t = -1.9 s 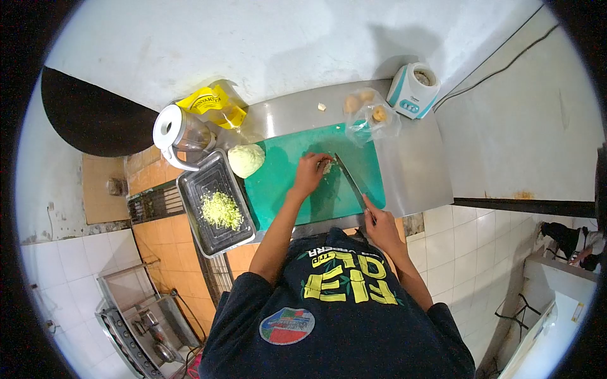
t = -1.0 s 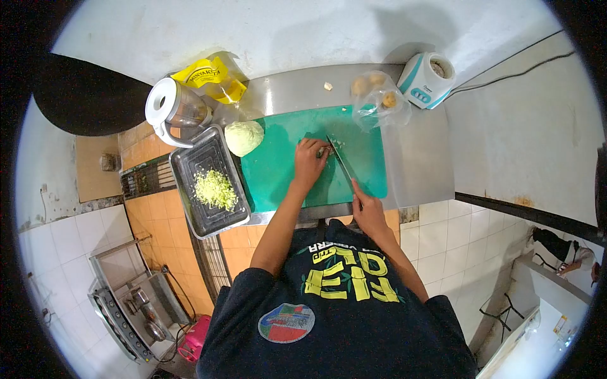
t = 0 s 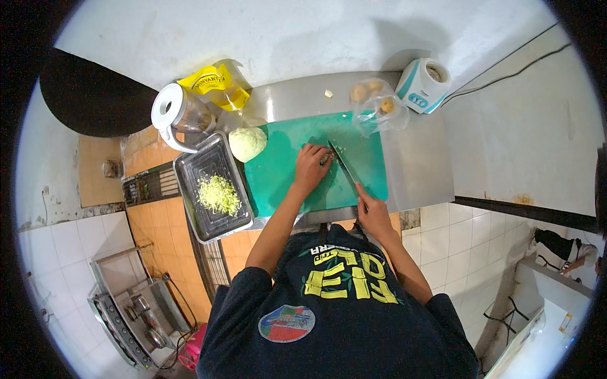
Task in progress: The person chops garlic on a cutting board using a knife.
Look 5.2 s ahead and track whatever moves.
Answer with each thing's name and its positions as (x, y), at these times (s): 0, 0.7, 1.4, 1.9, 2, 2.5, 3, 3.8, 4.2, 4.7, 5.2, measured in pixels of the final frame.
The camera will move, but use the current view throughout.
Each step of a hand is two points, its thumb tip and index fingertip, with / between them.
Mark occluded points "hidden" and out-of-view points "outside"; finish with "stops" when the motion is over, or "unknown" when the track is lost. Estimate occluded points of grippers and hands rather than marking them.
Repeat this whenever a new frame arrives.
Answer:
right hand: (360, 201)/(357, 182) (355, 197)/(353, 178) (353, 195)/(352, 176) (363, 206)/(361, 186) (361, 205)/(359, 186) (355, 204)/(353, 182) (359, 206)/(355, 187) (362, 204)/(360, 185) (352, 201)/(349, 180) (360, 204)/(357, 185) (350, 193)/(347, 174)

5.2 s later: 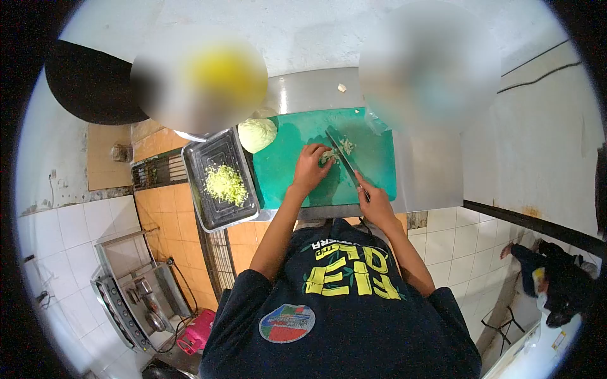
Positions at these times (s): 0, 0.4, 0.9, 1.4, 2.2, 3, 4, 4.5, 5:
kitchen knife: (348, 164) (348, 171) (355, 181) (358, 181) (355, 170) (349, 175) stops
right hand: (358, 191)/(356, 171) (359, 198)/(357, 179) (366, 210)/(364, 191) (371, 209)/(367, 190) (366, 198)/(364, 178) (359, 202)/(357, 182) (360, 204)/(358, 185) (368, 207)/(365, 189) (362, 208)/(360, 188)

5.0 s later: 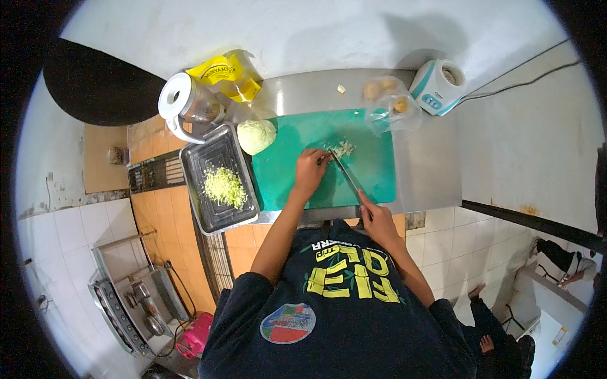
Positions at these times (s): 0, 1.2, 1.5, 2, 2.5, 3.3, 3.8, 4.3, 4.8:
kitchen knife: (351, 181) (342, 170) (353, 179) (361, 173) (358, 175) (357, 168) (352, 170) (364, 159) (349, 169)
right hand: (363, 209)/(360, 190) (356, 200)/(353, 179) (369, 207)/(366, 187) (375, 201)/(372, 181) (373, 202)/(369, 183) (372, 193)/(366, 175) (366, 198)/(362, 179) (376, 189)/(373, 168) (361, 196)/(358, 176)

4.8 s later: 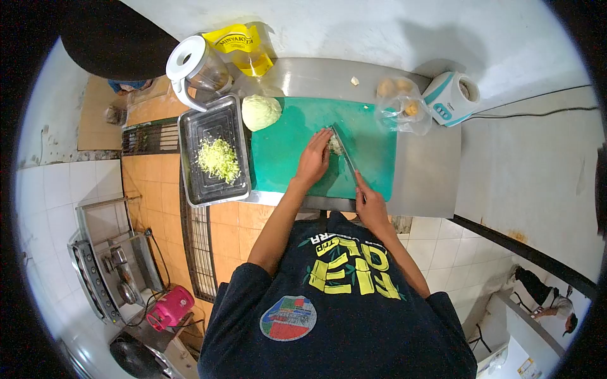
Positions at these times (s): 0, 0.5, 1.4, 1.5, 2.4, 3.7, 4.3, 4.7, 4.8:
kitchen knife: (349, 161) (359, 159) (346, 162) (345, 162) (342, 162) (338, 162) (345, 155) (335, 162) (327, 150)
left hand: (329, 149)/(331, 132) (337, 158)/(339, 138) (330, 148)/(330, 144) (330, 148)/(330, 145) (325, 148)/(324, 145) (322, 150)/(322, 148) stops
right hand: (357, 191)/(357, 170) (366, 190)/(366, 172) (355, 198)/(356, 171) (353, 199)/(353, 172) (354, 200)/(351, 171) (350, 197)/(347, 170) (358, 190)/(356, 164) (348, 194)/(343, 167) (343, 182)/(337, 156)

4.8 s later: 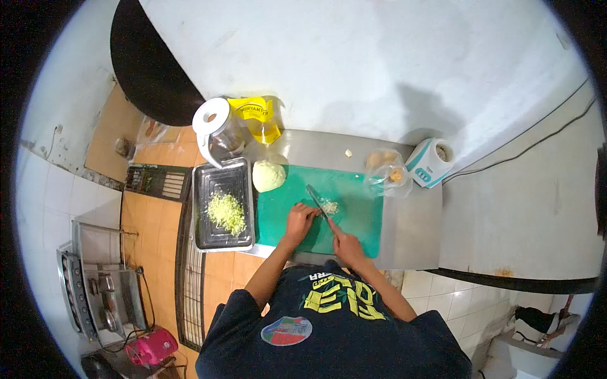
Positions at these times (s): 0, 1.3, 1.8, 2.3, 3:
kitchen knife: (323, 212) (343, 212) (343, 214) (337, 220) (340, 214)
left hand: (316, 213)/(317, 212) (326, 216)/(323, 200) (326, 214)/(325, 208) stops
right hand: (336, 240)/(331, 217) (350, 244)/(350, 224) (351, 245)/(350, 224) (347, 248)/(345, 227) (349, 242)/(348, 220)

